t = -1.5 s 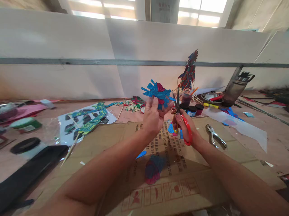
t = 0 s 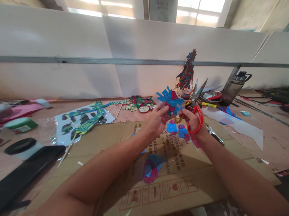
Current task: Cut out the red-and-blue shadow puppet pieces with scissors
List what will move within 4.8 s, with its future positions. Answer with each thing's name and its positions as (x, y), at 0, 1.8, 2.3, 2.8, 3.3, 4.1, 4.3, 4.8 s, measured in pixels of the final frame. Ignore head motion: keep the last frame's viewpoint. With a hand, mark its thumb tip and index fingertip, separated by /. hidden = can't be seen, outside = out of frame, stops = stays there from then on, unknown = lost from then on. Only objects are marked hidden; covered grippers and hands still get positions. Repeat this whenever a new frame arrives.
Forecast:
red and yellow handled scissors: (192, 108) hidden (181, 111) (177, 114) (181, 112) (176, 116) stops
spiky blue and red puppet piece: (171, 101) (168, 113) (160, 108) (154, 105) (155, 101) (154, 95) (157, 96) (156, 97)
left hand: (169, 106)/(167, 104) (169, 110)/(162, 112) (162, 104)/(155, 107) (156, 103)/(152, 105) (154, 98)/(151, 98) (154, 91)/(151, 94) (156, 93)/(153, 94) (157, 93)/(154, 92)

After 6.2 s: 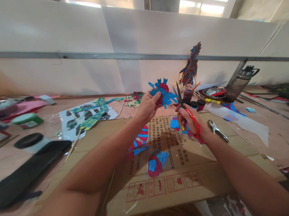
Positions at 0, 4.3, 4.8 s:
spiky blue and red puppet piece: (163, 93) (170, 103) (161, 104)
left hand: (164, 90)/(159, 90) (169, 96)/(162, 98) (160, 98)/(158, 97)

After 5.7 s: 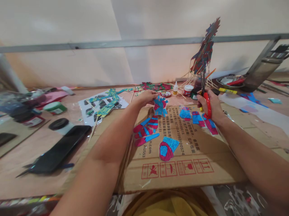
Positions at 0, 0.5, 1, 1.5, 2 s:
red and yellow handled scissors: (204, 96) (205, 96) (209, 93) (213, 91) (226, 87)
spiky blue and red puppet piece: (160, 106) (164, 110) stops
translucent plastic offcut: hidden hidden (182, 104) (177, 101) (252, 193)
left hand: (160, 98)/(160, 98) (160, 92)/(159, 92) (178, 109)/(185, 107) (178, 103)/(177, 103) (242, 196)/(238, 193)

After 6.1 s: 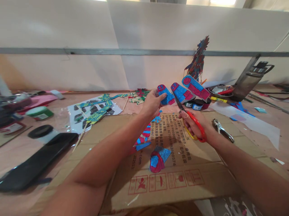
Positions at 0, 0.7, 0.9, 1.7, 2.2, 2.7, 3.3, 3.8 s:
clear sheet with blue and red limb shapes: (182, 92) (182, 100) (183, 101) (174, 118) stops
small rounded blue and red limb piece: hidden hidden hidden (166, 102) (166, 101) (168, 102) (171, 106) (169, 104)
left hand: (169, 93)/(165, 91) (171, 99)/(170, 95) (172, 101)/(171, 97) (170, 102)/(167, 99) (171, 101)/(169, 98) (172, 101)/(169, 98) (175, 105)/(172, 102) (171, 106)/(168, 101)

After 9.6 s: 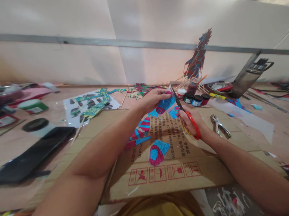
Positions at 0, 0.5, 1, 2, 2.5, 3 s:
red and yellow handled scissors: (183, 113) (182, 113) (181, 114) (195, 130) (197, 139) (197, 139)
clear sheet with blue and red limb shapes: (174, 113) (174, 113) (174, 113) (174, 113) (167, 113) (165, 116)
small rounded blue and red limb piece: (165, 103) (162, 107) (160, 106) (146, 97) (142, 99) (142, 99)
left hand: (175, 98)/(172, 99) (173, 103)/(171, 105) (171, 103)/(170, 105) (152, 91)/(148, 93) (145, 95)/(143, 95) (143, 94)/(142, 94)

